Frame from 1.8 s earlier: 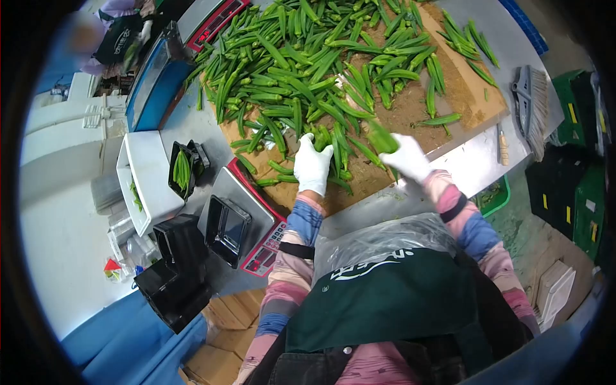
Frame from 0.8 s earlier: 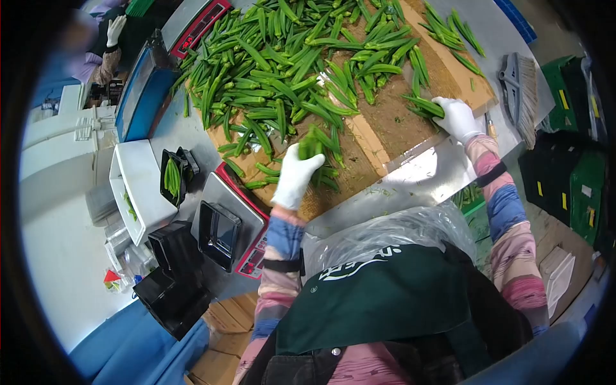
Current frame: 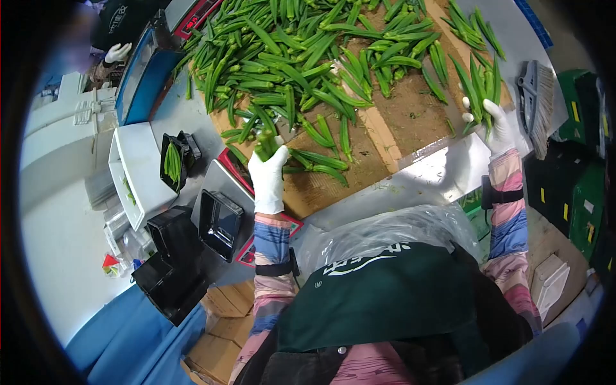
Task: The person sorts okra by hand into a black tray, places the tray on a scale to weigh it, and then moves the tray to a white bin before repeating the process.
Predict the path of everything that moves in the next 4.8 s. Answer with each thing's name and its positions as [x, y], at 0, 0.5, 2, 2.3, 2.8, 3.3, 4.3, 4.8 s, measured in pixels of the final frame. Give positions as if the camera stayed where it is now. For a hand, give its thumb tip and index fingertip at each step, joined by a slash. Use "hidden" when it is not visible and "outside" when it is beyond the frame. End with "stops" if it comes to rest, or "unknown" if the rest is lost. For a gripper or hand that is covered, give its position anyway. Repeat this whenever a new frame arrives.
bunch of okra: [481, 89] [424, 121] [367, 153] [337, 181] [318, 195] [335, 195] [207, 226] [222, 227]
bunch of okra: [267, 144] [318, 130] [297, 175] [311, 204] [296, 217] [305, 217] hidden hidden
left hand: [283, 148]/[278, 140] [319, 139]/[317, 124] [314, 180]/[312, 168] [301, 206]/[314, 185] [303, 220]/[312, 199] [305, 214]/[315, 199] [194, 238]/[187, 218] [178, 262]/[176, 255]
right hand: [485, 101]/[470, 82] [418, 140]/[409, 121] [365, 177]/[356, 166] [340, 202]/[333, 187] [314, 226]/[314, 197] [338, 215]/[343, 195] [209, 258]/[207, 229] [345, 179]/[346, 164]

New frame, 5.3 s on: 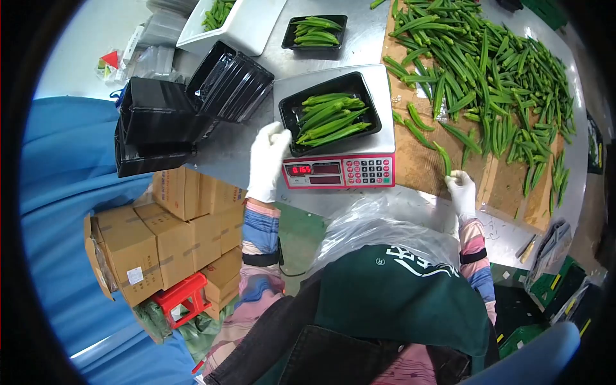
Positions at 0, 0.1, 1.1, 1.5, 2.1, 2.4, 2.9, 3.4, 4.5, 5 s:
black plastic tray: [329, 114] [340, 113] [354, 122] [354, 122] [354, 122] [354, 122] [356, 99] [302, 33] stops
black plastic tray: hidden hidden hidden hidden hidden hidden hidden hidden [157, 107] [361, 122]
bunch of okra: [332, 118] [343, 119] [357, 130] [357, 130] [357, 130] [357, 130] [358, 104] [304, 33] [298, 32] [298, 32]
curved okra pod: [444, 158] [429, 139] [351, 103] [351, 103] [351, 103] [351, 103] [359, 82] hidden hidden hidden
few okra pods: hidden hidden hidden hidden hidden hidden hidden [420, 126] [416, 116] [452, 131]
left hand: [285, 136]/[280, 127] [305, 140]/[299, 126] [269, 123]/[269, 118] [336, 122]/[336, 113] [273, 95]/[266, 94] [229, 145]/[231, 142] [312, 108]/[315, 103] [285, 48]/[282, 50] [188, 80]/[190, 82] [353, 158]/[358, 150]
right hand: [447, 178]/[450, 175] [436, 160]/[440, 154] [448, 208]/[442, 198] [439, 197]/[434, 190] [445, 199]/[441, 193] [441, 199]/[437, 192] [442, 201]/[439, 194] [446, 206]/[445, 201] [420, 127]/[425, 123] [459, 140]/[444, 129]

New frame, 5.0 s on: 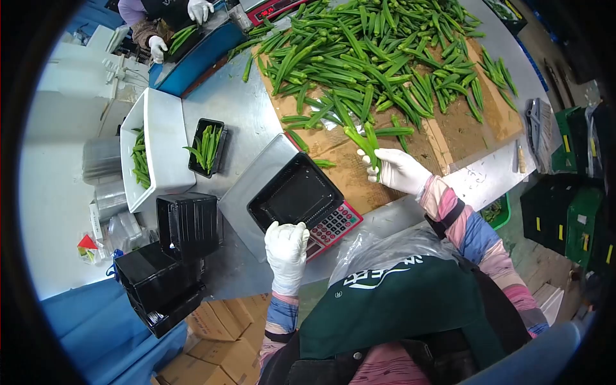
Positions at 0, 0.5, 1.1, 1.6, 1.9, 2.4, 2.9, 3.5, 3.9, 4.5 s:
black plastic tray: [295, 196] [300, 199] [282, 186] stops
few okra pods: [367, 146] [436, 174] [488, 151] [514, 87] hidden hidden hidden hidden hidden hidden
loose heap of okra: hidden hidden [495, 72] [495, 72] [485, 65] [459, 63] [435, 88] [433, 167] [438, 174] [432, 187]
left hand: [307, 233]/[304, 225] [310, 237]/[307, 229] [368, 181]/[364, 163] [437, 125]/[436, 107] [435, 121]/[432, 105] [400, 40]/[388, 34] [417, 87]/[419, 64] [412, 200]/[423, 172] [403, 227]/[399, 195] [400, 224]/[399, 213]
right hand: [376, 150]/[359, 152] [447, 184]/[435, 183] [483, 158]/[481, 155] [515, 96]/[516, 92] [491, 74]/[486, 62] [473, 79]/[466, 69] [450, 90]/[440, 73] [452, 177]/[440, 172] [474, 166]/[463, 148] [445, 152]/[442, 141]

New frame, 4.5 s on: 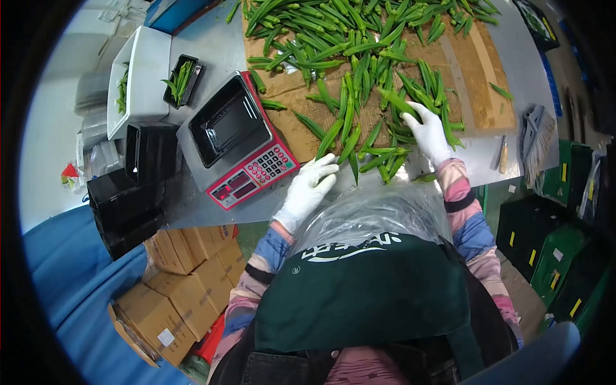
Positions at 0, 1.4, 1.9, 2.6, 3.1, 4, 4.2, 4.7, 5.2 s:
bunch of okra: hidden [447, 176] [444, 162] [454, 162] [409, 140] [447, 113] [469, 137] [422, 99] [394, 141]
bunch of okra: hidden [345, 136] [392, 144] [336, 147] [387, 168] [337, 130] [316, 127] [356, 96] [374, 142]
left hand: [332, 179]/[335, 168] [342, 150]/[344, 136] [388, 150]/[391, 138] [345, 153]/[348, 140] [376, 176]/[382, 163] [338, 138]/[330, 124] [329, 132]/[323, 122] [361, 115]/[351, 98] [373, 119]/[386, 119]
right hand: [403, 116]/[404, 103] [444, 179]/[448, 169] [440, 166]/[434, 150] [452, 162]/[444, 148] [418, 158]/[415, 139] [444, 127]/[452, 117] [462, 135]/[465, 130] [425, 113]/[434, 98] [409, 137]/[398, 127]

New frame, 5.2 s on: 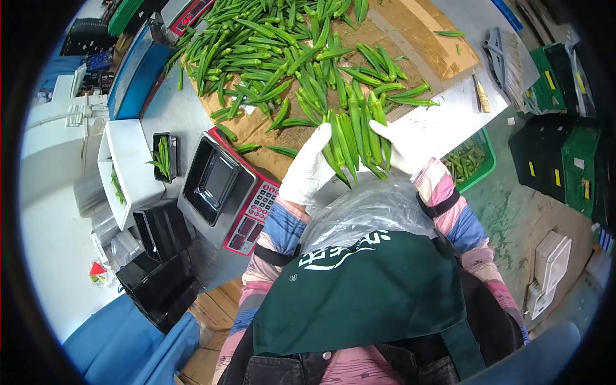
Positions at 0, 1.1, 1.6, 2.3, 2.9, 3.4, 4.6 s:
black plastic tray: [212, 180] [212, 180] [212, 180] [212, 180] [212, 180] [212, 180] [177, 133]
bunch of okra: [356, 135] [186, 193] [184, 196] [184, 196] [184, 196] [184, 196] [172, 134]
long okra pod: hidden [276, 161] [276, 161] [274, 166] [213, 188] [218, 189] hidden
left hand: [326, 125]/[341, 118] [170, 204]/[188, 153] [236, 165]/[229, 153] [256, 155]/[278, 139] [195, 184]/[207, 166] [175, 207]/[173, 196] [176, 158]/[177, 157]
right hand: [372, 124]/[360, 119] [380, 133]/[361, 133] [373, 133]/[357, 135] [379, 133]/[364, 135] [373, 137]/[359, 138] [377, 138]/[363, 139] [350, 142]/[341, 144]

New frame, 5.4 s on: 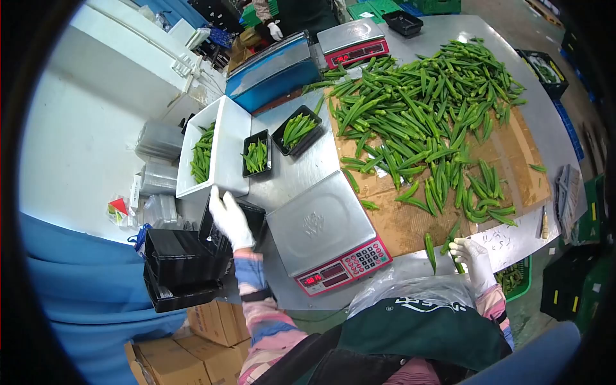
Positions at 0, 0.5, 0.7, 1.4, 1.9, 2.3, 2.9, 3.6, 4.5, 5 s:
black plastic tray: hidden hidden [230, 225] [239, 194] [307, 221] stops
few okra pods: hidden hidden [474, 249] [474, 249] [493, 253] [460, 247] [462, 256] [503, 225] [533, 183] [537, 159]
few okra pods: [430, 251] [430, 251] [430, 251] [430, 251] [430, 251] [433, 258] [448, 235] [475, 214] [462, 176] [489, 168]
left hand: [226, 195]/[215, 188] [216, 231]/[218, 231] [205, 226]/[210, 226] [253, 224]/[250, 220] [408, 257]/[413, 249] [438, 257]/[443, 249] [453, 246]/[449, 234] [479, 231]/[481, 223] [475, 181]/[473, 173] [495, 168]/[499, 162]
right hand: [467, 241]/[457, 241] [482, 235]/[472, 233] [490, 244]/[485, 242] [488, 262]/[488, 257] [492, 263]/[495, 256] [462, 253]/[465, 244] [463, 265]/[465, 258] [507, 232]/[508, 228] [532, 192]/[533, 188] [538, 167]/[539, 160]

